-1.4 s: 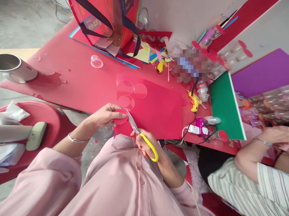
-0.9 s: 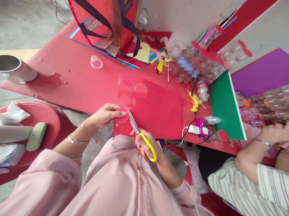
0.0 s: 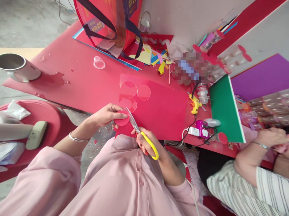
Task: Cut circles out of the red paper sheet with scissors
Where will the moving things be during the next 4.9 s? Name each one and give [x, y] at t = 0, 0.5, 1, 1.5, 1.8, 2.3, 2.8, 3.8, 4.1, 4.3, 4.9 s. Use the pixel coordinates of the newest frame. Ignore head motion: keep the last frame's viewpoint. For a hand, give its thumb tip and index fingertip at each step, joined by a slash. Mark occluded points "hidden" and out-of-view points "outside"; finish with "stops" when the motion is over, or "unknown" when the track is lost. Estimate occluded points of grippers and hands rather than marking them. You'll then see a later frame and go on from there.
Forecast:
red paper sheet: [153, 110] [153, 111] [153, 111] [152, 111] [151, 113] [150, 113] [150, 113] [150, 113] [150, 113] stops

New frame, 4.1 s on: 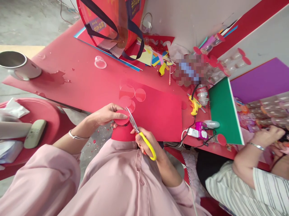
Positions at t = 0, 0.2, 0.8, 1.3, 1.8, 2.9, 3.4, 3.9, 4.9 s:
scissors with yellow and red handles: [138, 132] [138, 132] [139, 133] [139, 133] [140, 133] hidden hidden [192, 163] [186, 192]
red paper circle: [121, 118] [121, 118] [121, 117] [121, 117] [121, 116] [142, 132] [169, 153] [170, 163] [170, 171]
left hand: [129, 118]/[122, 121] [129, 118]/[122, 121] [129, 118]/[122, 121] [128, 117]/[124, 120] [128, 117]/[124, 120] [151, 140]/[148, 123] [177, 161]/[169, 139] [183, 163]/[166, 153] [178, 167]/[175, 162]

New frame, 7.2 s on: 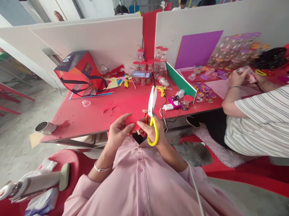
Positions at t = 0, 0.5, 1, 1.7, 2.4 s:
scissors with yellow and red handles: hidden hidden [150, 119] [136, 131] [136, 131]
red paper circle: [133, 123] [132, 125] [131, 124] [123, 123] [122, 124]
left hand: [136, 124]/[132, 114] [135, 121]/[133, 127] [133, 121]/[131, 125] [125, 119]/[123, 122] [125, 120]/[124, 122]

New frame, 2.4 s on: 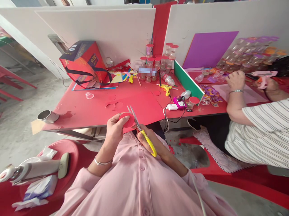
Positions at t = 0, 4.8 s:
scissors with yellow and red handles: [140, 128] [155, 113]
red paper circle: [127, 120] [141, 121]
left hand: [130, 116]/[128, 118] [138, 120]/[142, 115]
right hand: [135, 133]/[131, 131] [142, 118]/[146, 111]

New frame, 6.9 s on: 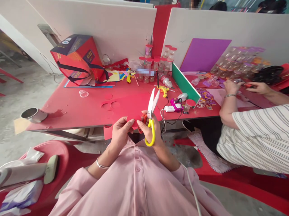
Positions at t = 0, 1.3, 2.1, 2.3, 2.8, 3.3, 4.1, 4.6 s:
scissors with yellow and red handles: [150, 117] [146, 125] [142, 125] [142, 129] [141, 131] [141, 131] [140, 132] [141, 128]
red paper circle: [135, 122] [129, 121] [127, 123] [126, 124] [125, 126] [125, 126] [125, 126] [124, 123]
left hand: [135, 119]/[131, 123] [131, 118]/[126, 121] [130, 118]/[128, 120] [131, 120]/[128, 122] [130, 121]/[129, 123] [130, 121]/[128, 124] [130, 121]/[126, 125] [127, 117]/[125, 121]
right hand: [135, 120]/[141, 114] [138, 128]/[138, 124] [137, 129]/[135, 130] [138, 133]/[137, 134] [137, 134]/[134, 134] [137, 135]/[134, 136] [135, 135]/[134, 136] [138, 133]/[134, 130]

